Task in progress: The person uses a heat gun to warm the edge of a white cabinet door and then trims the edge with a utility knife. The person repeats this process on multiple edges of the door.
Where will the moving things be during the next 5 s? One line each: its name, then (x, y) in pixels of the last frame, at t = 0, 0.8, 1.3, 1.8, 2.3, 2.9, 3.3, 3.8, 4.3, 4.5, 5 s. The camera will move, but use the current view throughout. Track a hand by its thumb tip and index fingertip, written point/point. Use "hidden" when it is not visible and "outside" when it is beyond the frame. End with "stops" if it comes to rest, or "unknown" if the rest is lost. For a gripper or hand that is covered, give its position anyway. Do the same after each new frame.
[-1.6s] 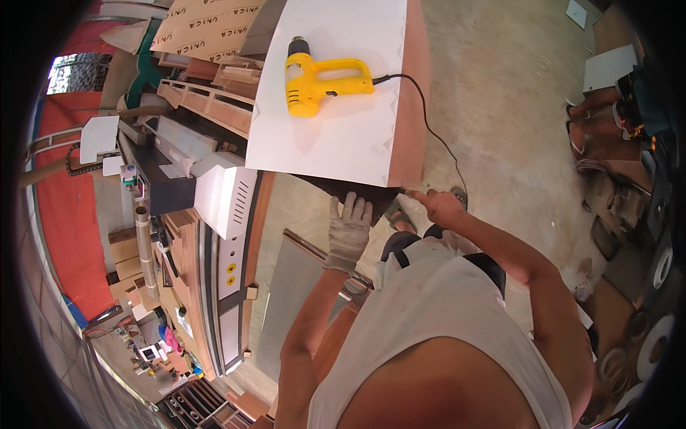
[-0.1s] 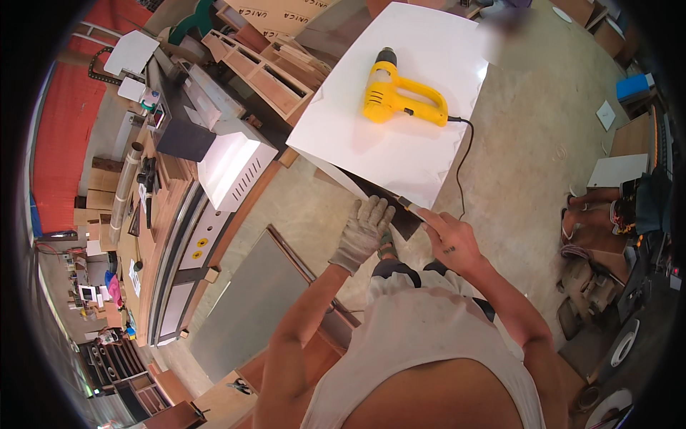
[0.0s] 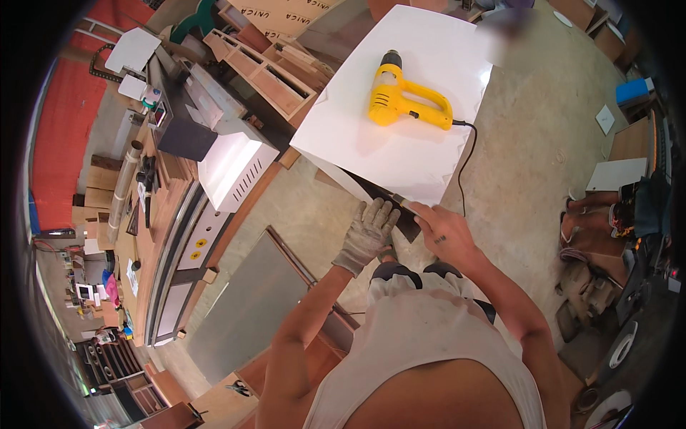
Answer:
black and yellow utility knife: (402, 201) (368, 184) (393, 200) (397, 208) (425, 227) (499, 245) (479, 223) (392, 221) (428, 199) (414, 196) (371, 170)
white laminate sheet with dark brown backing: (354, 188) (347, 185) (349, 185) (358, 189) (364, 191) (355, 190) (351, 185) (352, 184) (350, 187) (351, 187) (368, 189)
left hand: (387, 237)/(394, 209) (394, 238)/(403, 219) (392, 245)/(398, 217) (386, 245)/(389, 221) (377, 234)/(390, 218) (390, 224)/(395, 205) (399, 228)/(404, 207) (412, 237)/(417, 219) (411, 231)/(416, 214) (410, 231)/(413, 218) (431, 239)/(427, 231)
right hand: (421, 221)/(413, 204) (384, 199)/(373, 181) (420, 230)/(399, 201) (420, 235)/(402, 208) (443, 251)/(425, 224) (507, 253)/(504, 251) (496, 248)/(478, 229) (407, 227)/(406, 224) (444, 213)/(453, 221) (427, 199)/(440, 204) (374, 173)/(387, 168)

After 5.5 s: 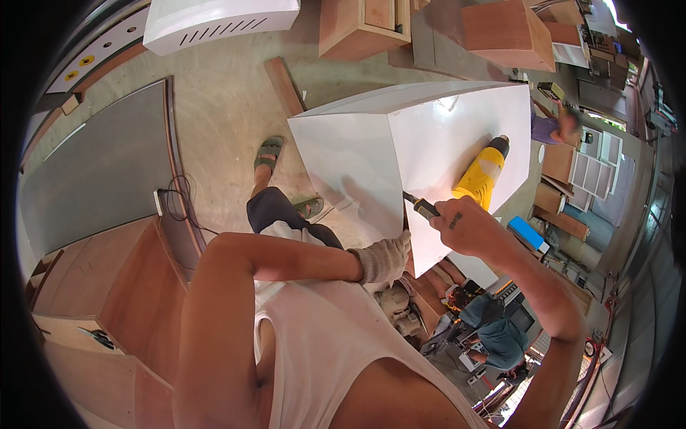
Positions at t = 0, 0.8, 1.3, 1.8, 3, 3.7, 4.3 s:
black and yellow utility knife: (424, 208) (423, 234) (423, 198) (445, 251) (418, 220) (470, 204) (411, 258)
left hand: (392, 262)/(395, 248) (385, 265)/(390, 251) (389, 269)/(393, 252) (382, 269)/(386, 258) (381, 268)/(386, 256) (378, 267)/(384, 256) (370, 271)/(370, 260)
right hand: (433, 222)/(444, 221) (433, 245)/(442, 249) (435, 204)/(447, 210) (465, 263)/(467, 265) (426, 236)/(431, 236) (480, 249)/(483, 244) (420, 277)/(424, 279)

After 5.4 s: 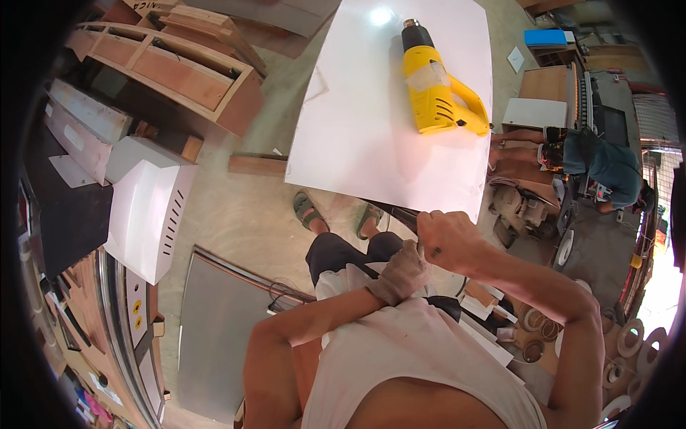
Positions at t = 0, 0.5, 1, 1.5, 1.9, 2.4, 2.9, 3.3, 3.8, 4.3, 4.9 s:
black and yellow utility knife: (408, 217) (455, 243) (423, 231) (418, 228) (445, 242) (485, 267) (455, 235) (424, 227) (406, 205) (413, 209) (424, 219)
left hand: (426, 266)/(421, 253) (422, 264)/(427, 242) (417, 266)/(422, 244) (420, 272)/(416, 253) (421, 266)/(423, 246) (428, 244)/(422, 236) (401, 232)/(386, 237) (399, 229)/(392, 244) (399, 229)/(390, 242) (395, 231)/(390, 247) (394, 229)/(385, 241)
right hand: (429, 241)/(431, 231) (476, 271)/(478, 262) (431, 242)/(435, 237) (426, 247)/(430, 236) (470, 263)/(475, 251) (508, 276)/(488, 266) (474, 251)/(467, 244) (446, 243)/(442, 228) (426, 222)/(415, 205) (431, 227)/(424, 208) (449, 238)/(446, 224)

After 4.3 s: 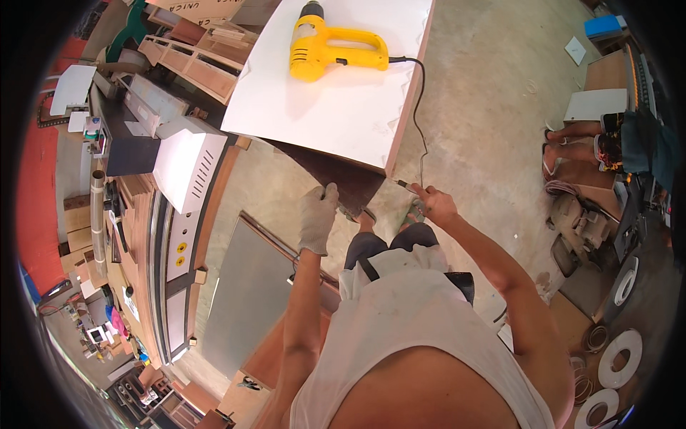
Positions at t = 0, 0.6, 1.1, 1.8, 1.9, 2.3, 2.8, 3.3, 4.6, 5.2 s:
yellow heat gun: (325, 48) (325, 48) (325, 48) (325, 48) (325, 48) (325, 48) (325, 48) (325, 48) (406, 73) (312, 293)
black and yellow utility knife: (408, 187) (377, 182) (344, 163) (383, 175) (389, 178) (505, 216) (403, 142) (301, 96) (291, 96) (291, 96)
white laminate sheet with dark brown backing: (322, 168) (308, 162) (304, 159) (317, 165) (316, 165) (319, 167) (290, 157) (262, 154) (275, 149) (264, 147)
left hand: (333, 183)/(332, 202) (335, 184)/(334, 198) (339, 183)/(337, 199) (329, 178)/(327, 199) (327, 179)/(326, 198) (328, 180)/(329, 199) (340, 177)/(330, 164) (373, 192)/(364, 181) (348, 199)/(360, 182) (341, 174)/(361, 178)
right hand: (424, 207)/(413, 183) (406, 206)/(390, 183) (364, 187)/(348, 161) (399, 195)/(384, 174) (404, 197)/(390, 176) (502, 228)/(503, 223) (436, 156)/(435, 143) (342, 99)/(344, 92) (426, 124)/(438, 99) (307, 291)/(312, 290)

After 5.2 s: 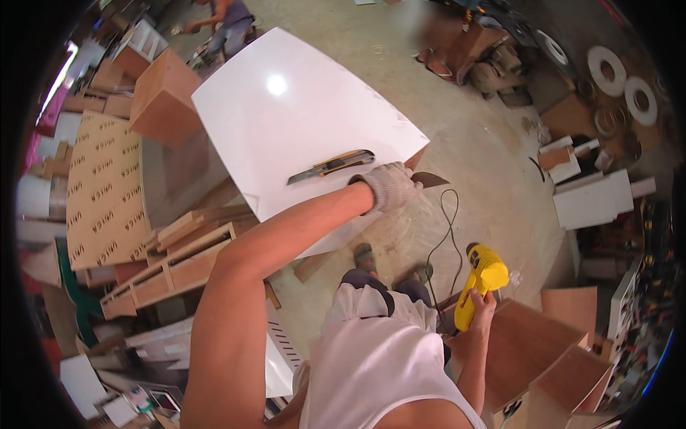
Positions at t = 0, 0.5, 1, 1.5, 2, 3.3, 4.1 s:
yellow heat gun: (481, 279) (447, 336) (413, 338) (410, 321) (458, 317) (380, 327) (396, 314)
white laminate sheet with dark brown backing: (348, 226) (366, 238) stops
left hand: (401, 195)/(411, 184) (389, 179)/(402, 171) (385, 166)/(397, 158) (403, 168)/(411, 163) (396, 164)/(404, 158) (398, 168)/(402, 164) (390, 168)/(393, 165)
right hand: (473, 290)/(472, 288) (436, 349)/(440, 339) (413, 344)/(408, 339) (412, 326)/(406, 321) (454, 323)/(458, 311) (384, 345)/(381, 332) (394, 337)/(400, 321)

